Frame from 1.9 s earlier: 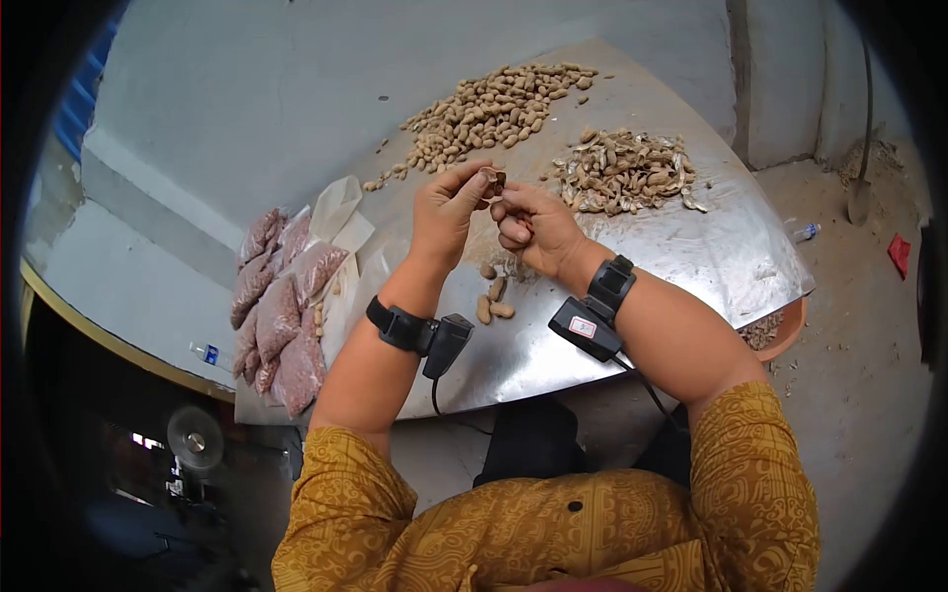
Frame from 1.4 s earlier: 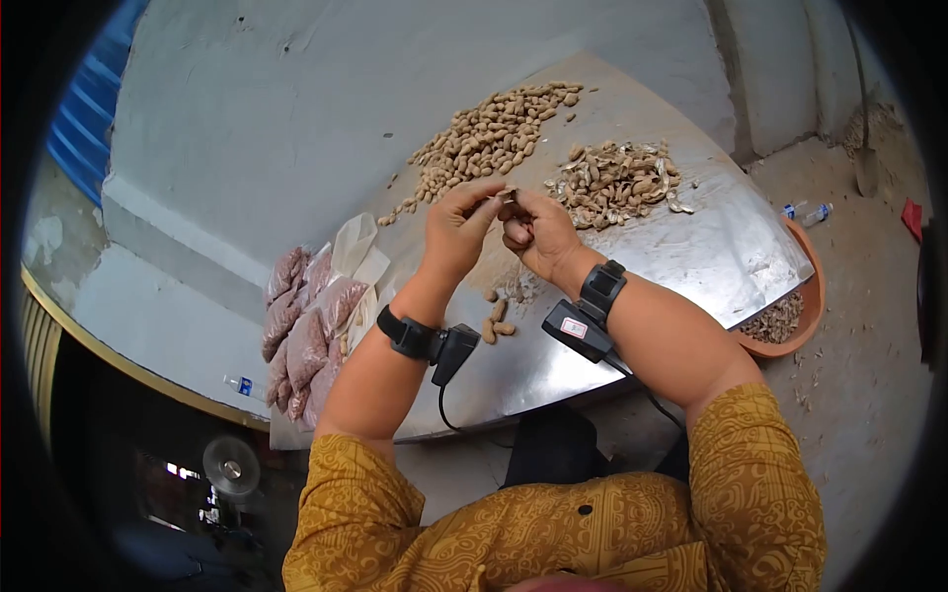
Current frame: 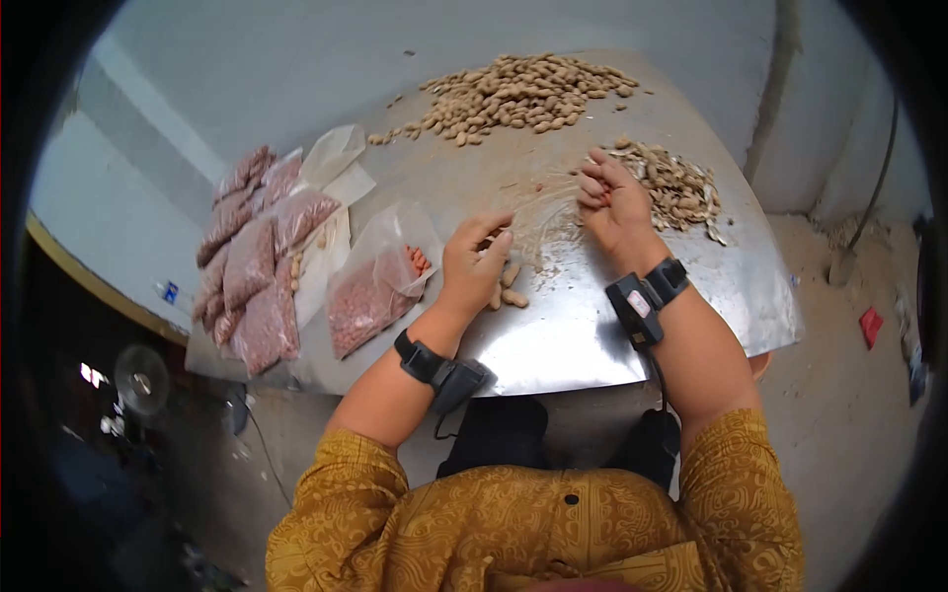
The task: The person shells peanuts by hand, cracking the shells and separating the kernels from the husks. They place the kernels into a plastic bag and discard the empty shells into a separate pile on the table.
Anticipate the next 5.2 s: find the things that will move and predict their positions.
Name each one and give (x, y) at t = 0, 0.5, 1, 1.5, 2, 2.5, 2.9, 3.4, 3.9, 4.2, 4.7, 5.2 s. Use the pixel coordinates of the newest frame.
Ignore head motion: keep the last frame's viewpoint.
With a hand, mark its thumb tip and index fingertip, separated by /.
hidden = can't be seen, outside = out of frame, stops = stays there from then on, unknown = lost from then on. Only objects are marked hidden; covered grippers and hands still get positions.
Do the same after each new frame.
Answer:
handful of red peanut kernels: (604, 192) (577, 174) hidden hidden hidden hidden hidden hidden hidden hidden hidden hidden
peanut in shell: (510, 274) (510, 274) (510, 274) (510, 274) (516, 270) (523, 267) (530, 190) (532, 204) (517, 206) (518, 204) (525, 204) (529, 204)
left hand: (506, 237)/(507, 217) (550, 299)/(553, 256) (528, 298)/(534, 272) (472, 213)/(481, 200) (509, 238)/(511, 228) (513, 252)/(515, 255) (508, 243)/(506, 240) (477, 203)/(489, 208) (512, 207)/(519, 200) (502, 208)/(511, 194) (509, 219)/(515, 199) (515, 222)/(518, 202)
right hand: (607, 156)/(593, 150) (561, 143)/(550, 149) (383, 200)/(388, 218) (522, 257)/(524, 238) (482, 312)/(478, 285) (521, 285)/(505, 268) (515, 198)/(517, 186) (528, 203)/(534, 194) (522, 209)/(517, 204) (520, 215)/(513, 197) (524, 210)/(516, 195) (524, 207)/(516, 199)

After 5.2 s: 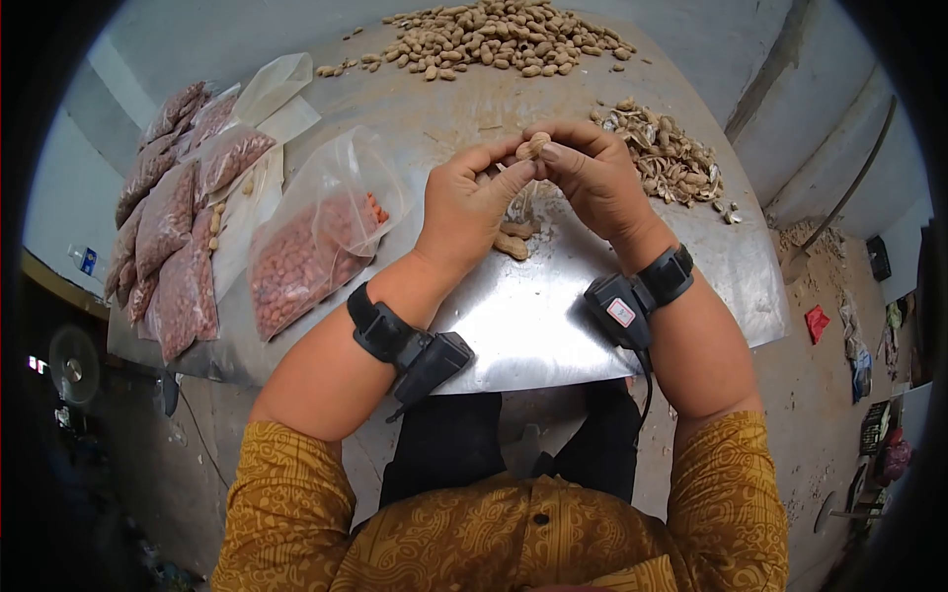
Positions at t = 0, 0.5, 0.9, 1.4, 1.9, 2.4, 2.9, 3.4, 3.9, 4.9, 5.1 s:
peanut in shell: (535, 147) (523, 154) (526, 167) (528, 166) (521, 156) (526, 139) (529, 153) (521, 134) hidden hidden hidden
small peanut in shell: hidden hidden hidden hidden hidden hidden hidden hidden (488, 175) (526, 147) (526, 147)
left hand: (529, 164)/(527, 140) (533, 167)/(527, 140) (528, 171)/(527, 162) (527, 166)/(536, 175) (517, 149)/(530, 158) (520, 150)/(521, 134) (523, 171)/(536, 139) (515, 144)/(513, 131) (464, 119)/(501, 123) (531, 159)/(539, 150) (536, 158)/(545, 156)
right hand: (546, 146)/(530, 135) (546, 157)/(539, 141) (522, 184)/(512, 151) (527, 188)/(514, 156) (523, 171)/(515, 143) (531, 148)/(516, 125) (548, 142)/(526, 132) (531, 142)/(534, 157) (516, 174)/(504, 156) (539, 143)/(516, 135) (535, 141)/(511, 132)

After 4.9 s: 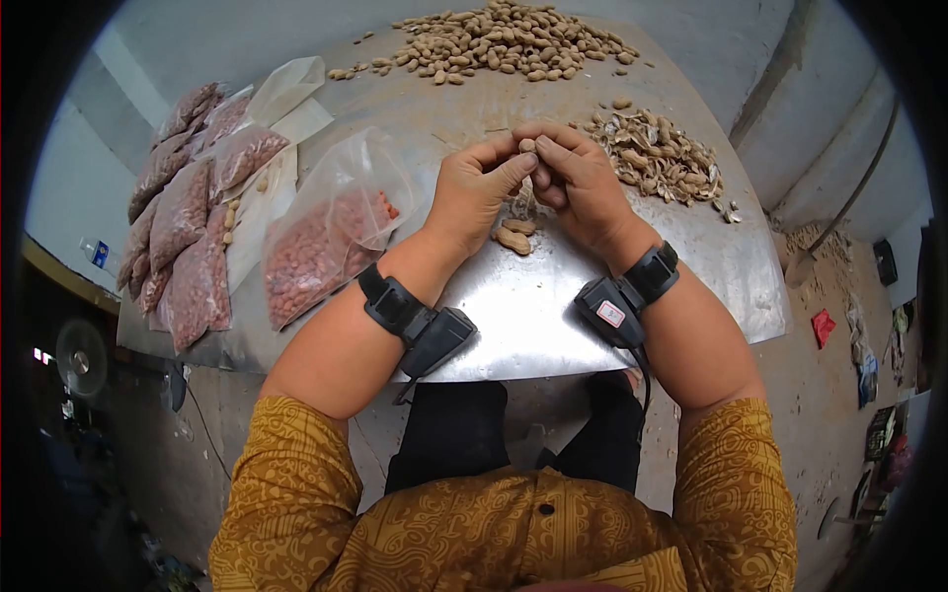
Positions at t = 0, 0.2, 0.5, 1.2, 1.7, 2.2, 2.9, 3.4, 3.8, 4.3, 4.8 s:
peanut in shell: (520, 225) (520, 225) (520, 225) (520, 225) (520, 225) (520, 225) (520, 225) (520, 225) (514, 221) (507, 218) (501, 214)
left hand: (532, 157)/(540, 149) (536, 156)/(545, 155) (529, 156)/(534, 168) (528, 151)/(537, 175) (516, 148)/(528, 165) (533, 161)/(541, 140) (529, 149)/(531, 129) (522, 250)/(527, 202) (521, 251)/(517, 221) (513, 246)/(518, 214) (506, 237)/(507, 211)
right hand: (539, 142)/(518, 136) (535, 141)/(513, 133) (517, 158)/(504, 152) (525, 180)/(517, 147) (527, 156)/(528, 146) (543, 142)/(523, 136) (536, 140)/(539, 151) (629, 116)/(633, 99) (588, 127)/(588, 114) (572, 138)/(569, 128) (567, 141)/(564, 131)

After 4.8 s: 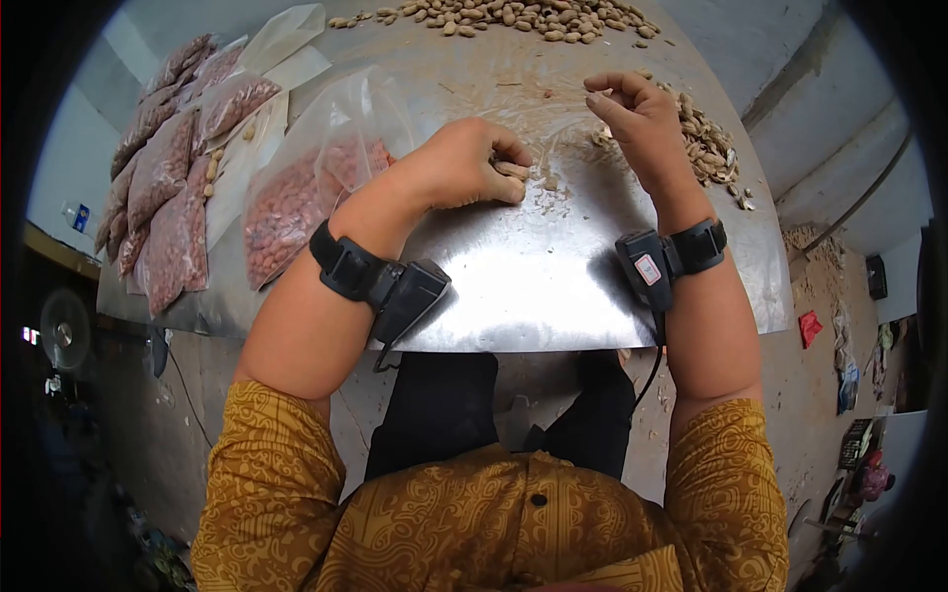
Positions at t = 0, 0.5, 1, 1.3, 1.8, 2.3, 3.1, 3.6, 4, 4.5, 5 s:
peanut in shell: (512, 170) (524, 149) (534, 114) (535, 110) (531, 107) (549, 103) (568, 115) hidden hidden hidden hidden
left hand: (518, 195)/(520, 167) (516, 150)/(518, 136) (532, 120)/(531, 93) (539, 117)/(535, 101) (532, 104)/(532, 104) (543, 98)/(547, 97) (559, 130)/(575, 102) (550, 191)/(557, 174) (552, 183)/(550, 169) (568, 47)/(557, 42) (595, 97)/(580, 67)
right hand: (593, 99)/(589, 89) (580, 103)/(574, 100) (541, 128)/(530, 127) (542, 123)/(531, 126) (536, 117)/(528, 115) (564, 98)/(554, 115) (575, 96)/(573, 114) (627, 78)/(626, 67) (627, 73)/(618, 60) (558, 147)/(552, 155) (568, 120)/(558, 128)

